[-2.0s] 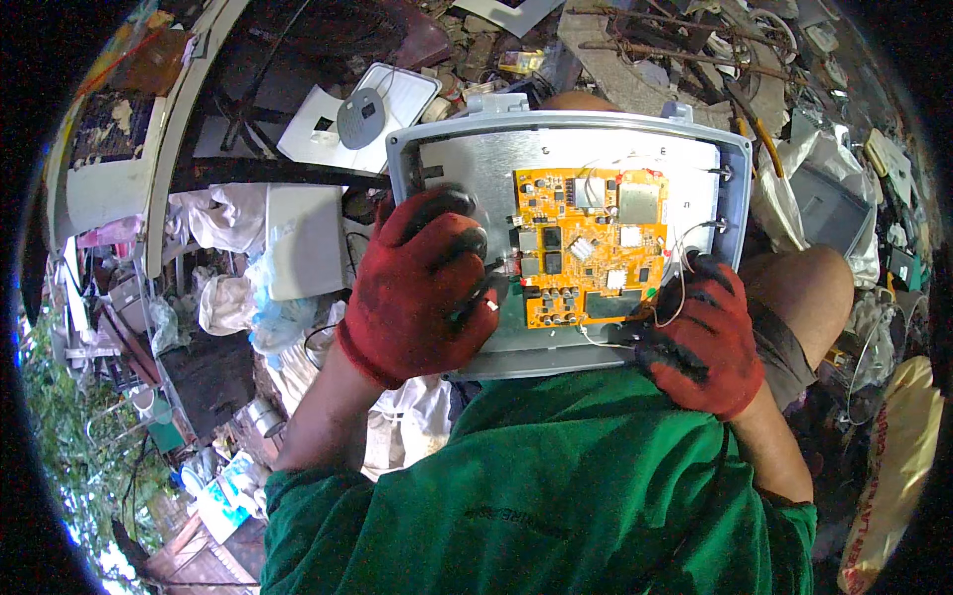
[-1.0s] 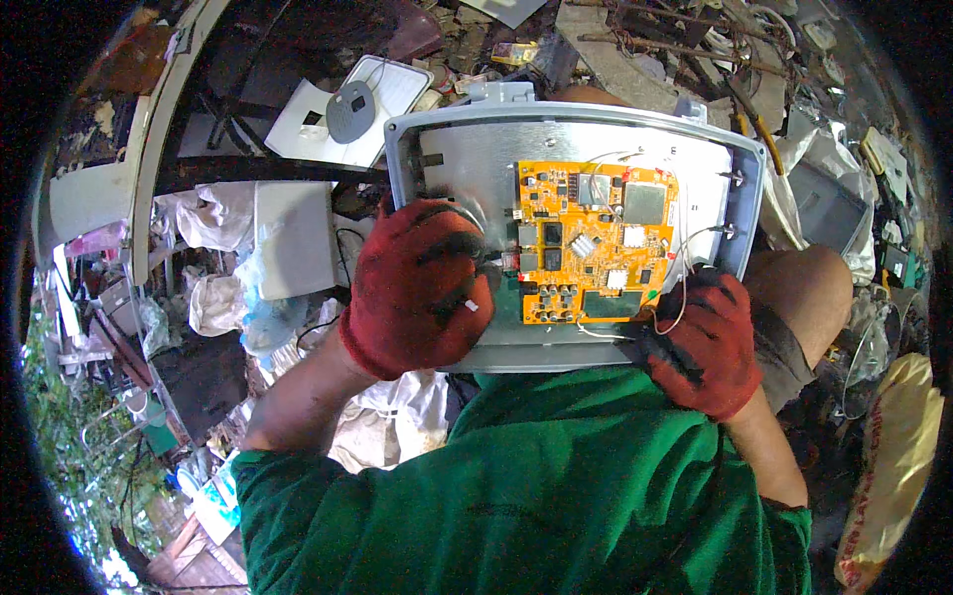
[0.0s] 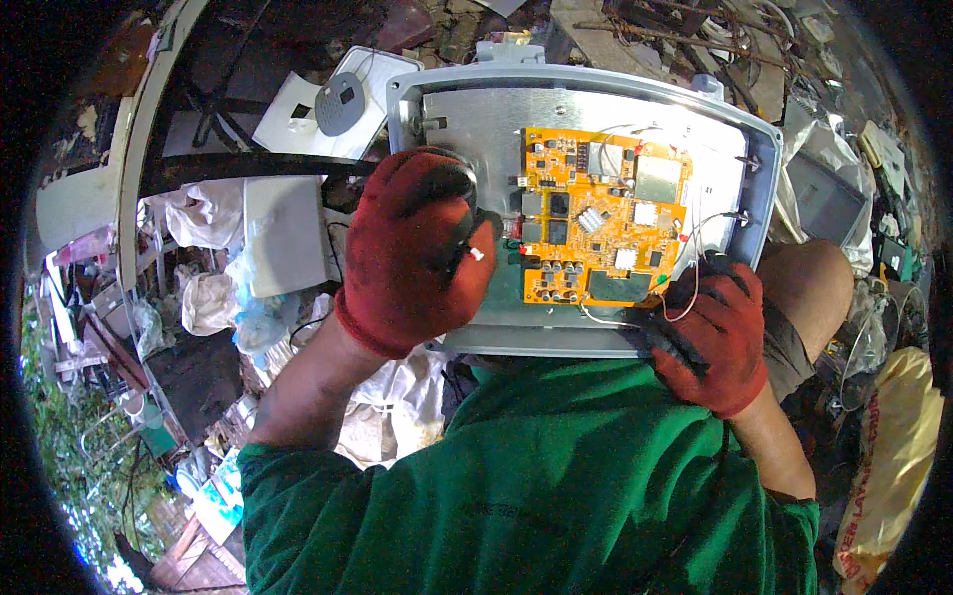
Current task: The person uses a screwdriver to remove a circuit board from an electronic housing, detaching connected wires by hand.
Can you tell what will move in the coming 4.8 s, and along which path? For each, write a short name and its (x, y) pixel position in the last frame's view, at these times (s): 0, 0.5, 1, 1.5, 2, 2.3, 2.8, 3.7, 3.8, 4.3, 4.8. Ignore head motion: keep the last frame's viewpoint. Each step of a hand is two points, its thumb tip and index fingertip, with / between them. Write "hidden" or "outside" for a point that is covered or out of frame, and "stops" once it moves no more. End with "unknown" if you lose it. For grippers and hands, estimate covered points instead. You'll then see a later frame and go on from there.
gray housing with orange circuit board: (584, 213) (581, 227) (574, 236) (581, 234) (592, 232) (588, 230) (583, 227) (588, 237) (594, 238) stops
gray cable with red-tinted plug: (505, 231) (501, 263) (467, 235) (455, 226) (448, 253) (431, 261) (437, 256) (375, 237) (378, 244) (375, 259) (371, 262)
left hand: (472, 236)/(461, 229) (467, 293)/(454, 280) (425, 269)/(457, 241) (417, 255)/(452, 224) (465, 265)/(454, 239) (458, 263)/(440, 247) (455, 259)/(450, 234) (396, 249)/(387, 195) (382, 242)/(379, 196) (344, 254)/(349, 185) (338, 258)/(354, 190)
right hand: (657, 358)/(662, 316) (662, 357)/(669, 317) (659, 371)/(673, 335) (663, 378)/(674, 338) (684, 338)/(705, 299) (693, 319)/(718, 273) (675, 263)/(687, 229) (697, 277)/(713, 230) (708, 281)/(724, 240) (713, 329)/(723, 280) (712, 310)/(743, 254)

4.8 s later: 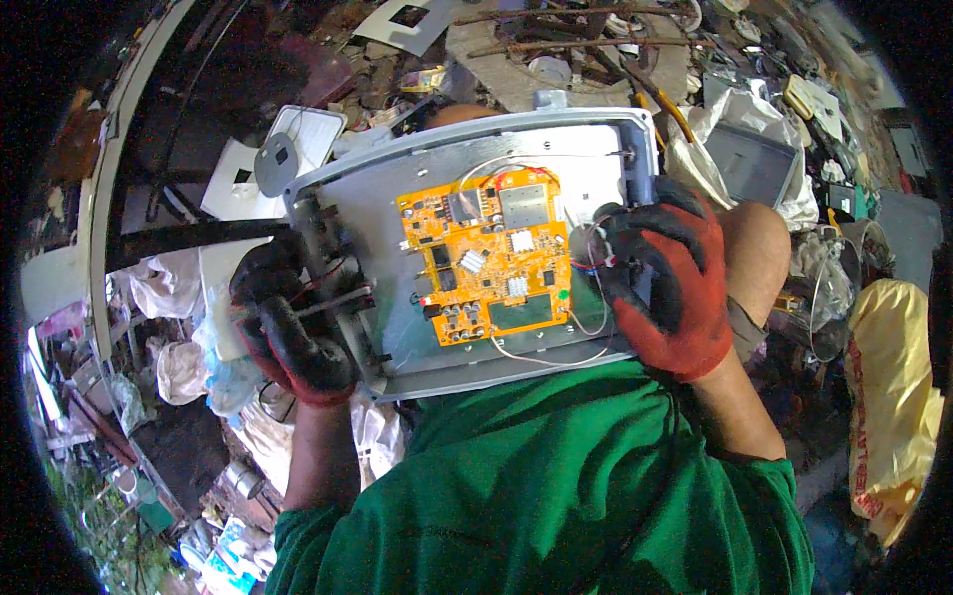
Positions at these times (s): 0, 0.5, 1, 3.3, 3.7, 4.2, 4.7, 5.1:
gray housing with orange circuit board: (479, 256) (519, 237) (516, 237) (484, 256) (497, 261) (492, 263) (525, 265) (598, 274)
gray cable with red-tinted plug: (298, 312) (306, 309) (590, 241) stops
left hand: (266, 312)/(275, 252) (270, 325)/(280, 279) (292, 323)/(282, 267) (351, 237)/(314, 168) (325, 222)/(319, 160) (294, 204)/(320, 159) (356, 175)/(349, 153) (549, 131)/(526, 97)
right hand: (626, 298)/(641, 235) (659, 250)/(673, 195) (639, 244)/(643, 190) (641, 208)/(626, 169) outside outside outside unknown

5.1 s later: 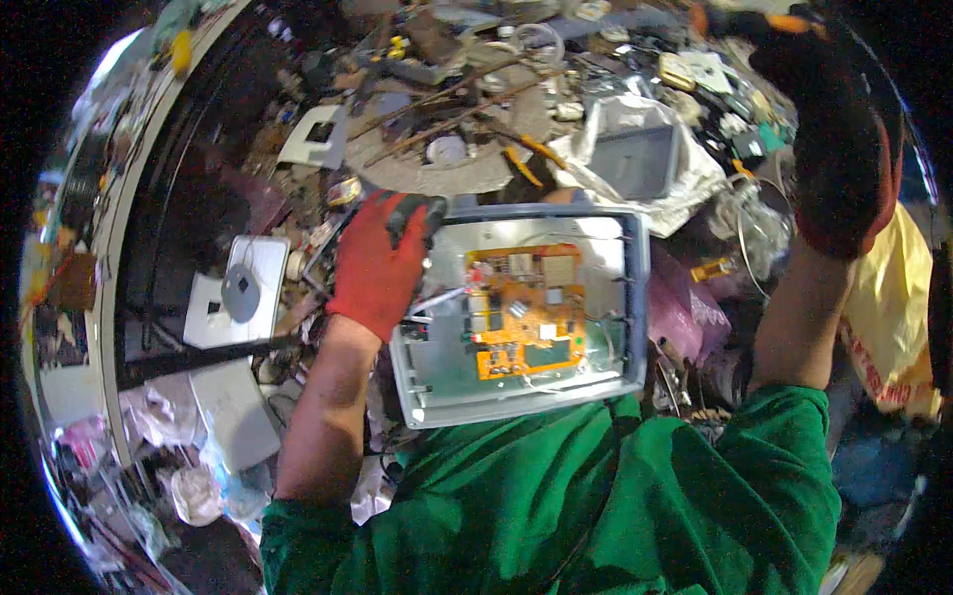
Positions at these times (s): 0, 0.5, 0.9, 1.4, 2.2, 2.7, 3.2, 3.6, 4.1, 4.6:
black and orange screwdriver: (737, 25) (778, 218) (678, 161) (645, 148) (632, 160) (635, 177) (605, 190) (621, 198) (619, 162) (608, 162)
left hand: (419, 217)/(399, 196) (434, 214)/(445, 169) (572, 199)/(588, 176) (566, 195)/(587, 171) (573, 207)/(596, 191) (582, 213)/(601, 201) (591, 221)/(601, 200) (592, 222)/(591, 198) (605, 222)/(600, 169) (599, 226)/(601, 179)
right hand: (826, 109)/(839, 76) (836, 257)/(835, 219) (757, 199)/(775, 112) (686, 177)/(701, 68) (663, 184)/(657, 81) (662, 192)/(648, 110) (642, 210)/(612, 157) (723, 262)/(608, 214) (671, 235)/(668, 147) (655, 205)/(612, 128)

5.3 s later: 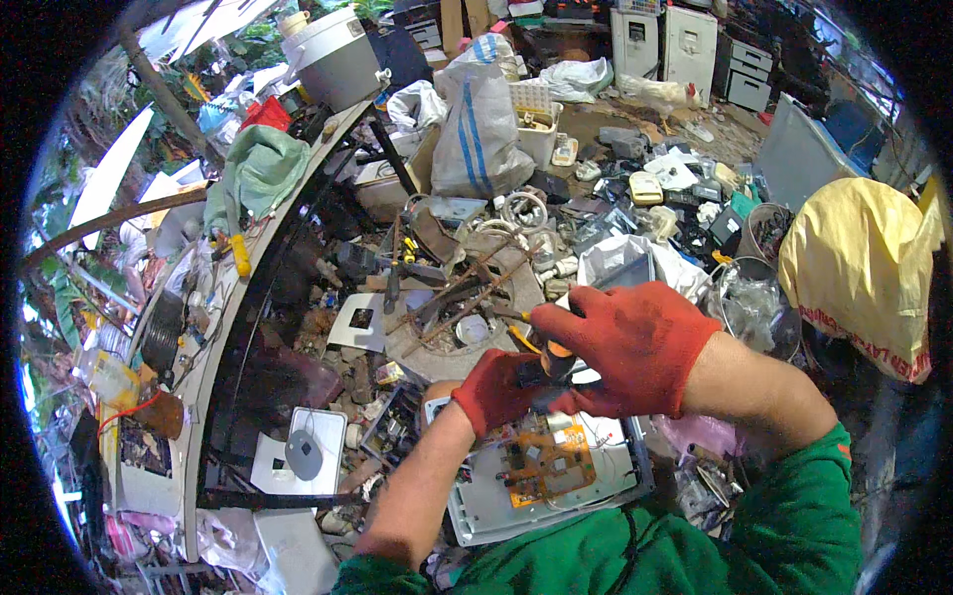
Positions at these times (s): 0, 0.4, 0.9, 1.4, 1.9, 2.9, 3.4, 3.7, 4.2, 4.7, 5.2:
black and orange screwdriver: (554, 366) (549, 351) (540, 354) (568, 355) (571, 349) (656, 362) (658, 366) (651, 365) (649, 366) (629, 378) (504, 346)
left hand: (553, 395)/(555, 377) (551, 379)/(553, 359) (550, 394)/(549, 353) (543, 397)/(548, 365) (542, 399)/(557, 353) (536, 393)/(544, 376) (474, 311)/(491, 304) (460, 307)/(476, 301) (378, 235)/(390, 228) (387, 345)/(392, 330) (485, 401)/(482, 375)
right hand: (567, 392)/(560, 335) (570, 376)/(529, 324) (557, 390)/(547, 302) (562, 399)/(562, 334) (567, 391)/(566, 338) (645, 397)/(653, 346) (646, 399)/(649, 352) (638, 403)/(640, 359) (634, 407)/(642, 361) (613, 423)/(618, 373) (510, 390)/(497, 326)

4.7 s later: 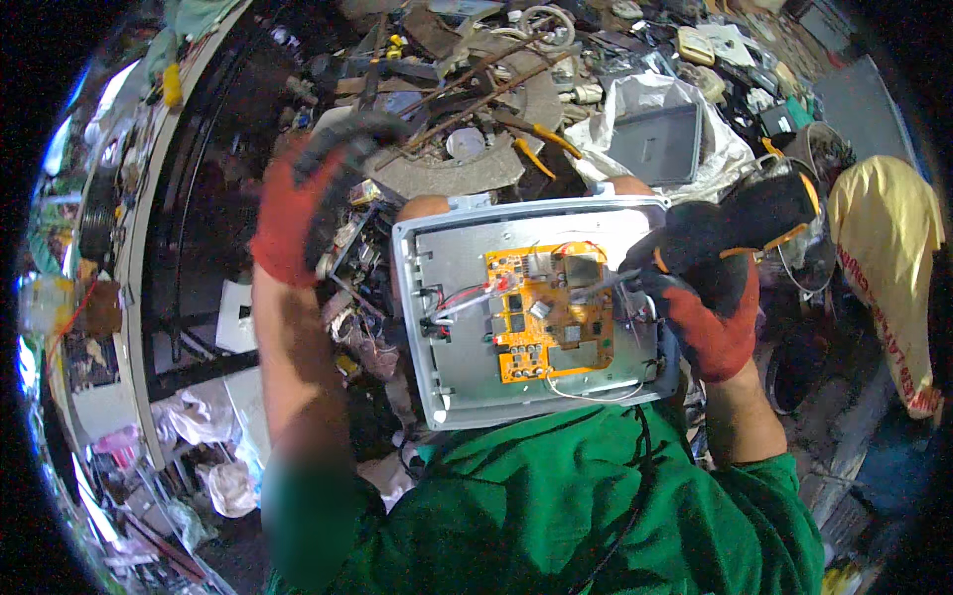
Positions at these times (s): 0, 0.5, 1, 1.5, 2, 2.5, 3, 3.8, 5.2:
black and orange screwdriver: (692, 242) (519, 153) (531, 154) (522, 187) hidden hidden hidden hidden (635, 189)
left hand: (346, 150)/(357, 132) (480, 230)/(478, 192) (491, 229)/(482, 194) (497, 244)/(496, 199) (491, 240)/(482, 210) (485, 224)/(485, 194) (488, 235)/(466, 172) (479, 242)/(480, 193) (461, 250)/(489, 188)
right hand: (659, 299)/(677, 230) (522, 218)/(513, 120) (531, 217)/(529, 127) (530, 244)/(490, 138) (511, 244)/(486, 137) (525, 218)/(479, 158) (516, 206)/(498, 154) (508, 267)/(465, 182) (593, 227)/(592, 177)

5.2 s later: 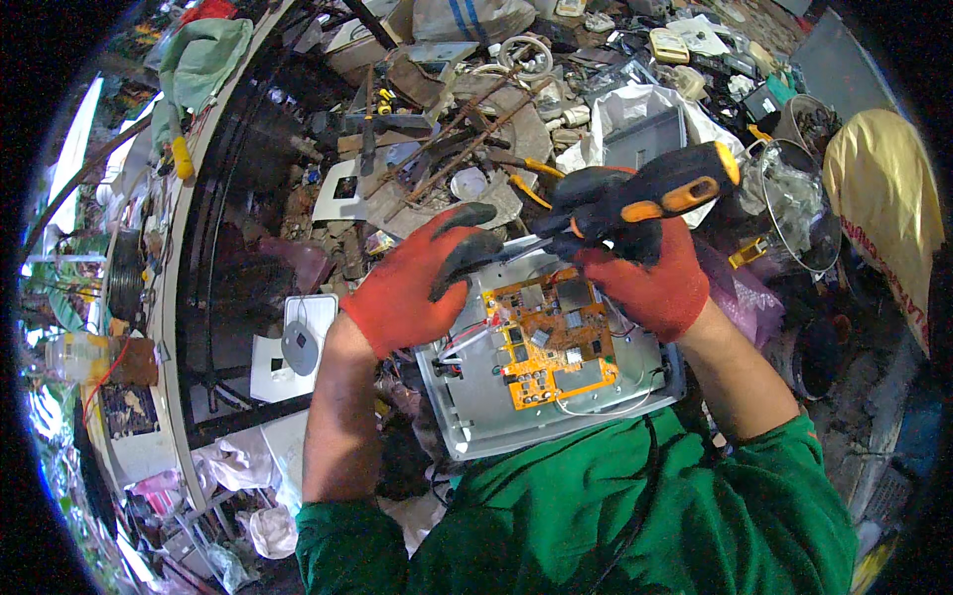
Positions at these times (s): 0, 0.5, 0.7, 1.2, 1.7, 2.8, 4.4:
black and orange screwdriver: (608, 211) (645, 222) (655, 222) (664, 235) (664, 229) (717, 269) (627, 464)
left hand: (464, 291)/(482, 231) (483, 287)/(483, 257) (471, 280)/(468, 232) (469, 291)/(473, 238) (498, 269)/(510, 222) (287, 144)/(276, 135) (575, 438)/(604, 398)
right hand: (573, 255)/(566, 208) (608, 260)/(617, 197) (620, 250)/(634, 184) (624, 259)/(630, 208) (626, 251)/(640, 208) (681, 297)/(704, 247) (632, 470)/(618, 423)

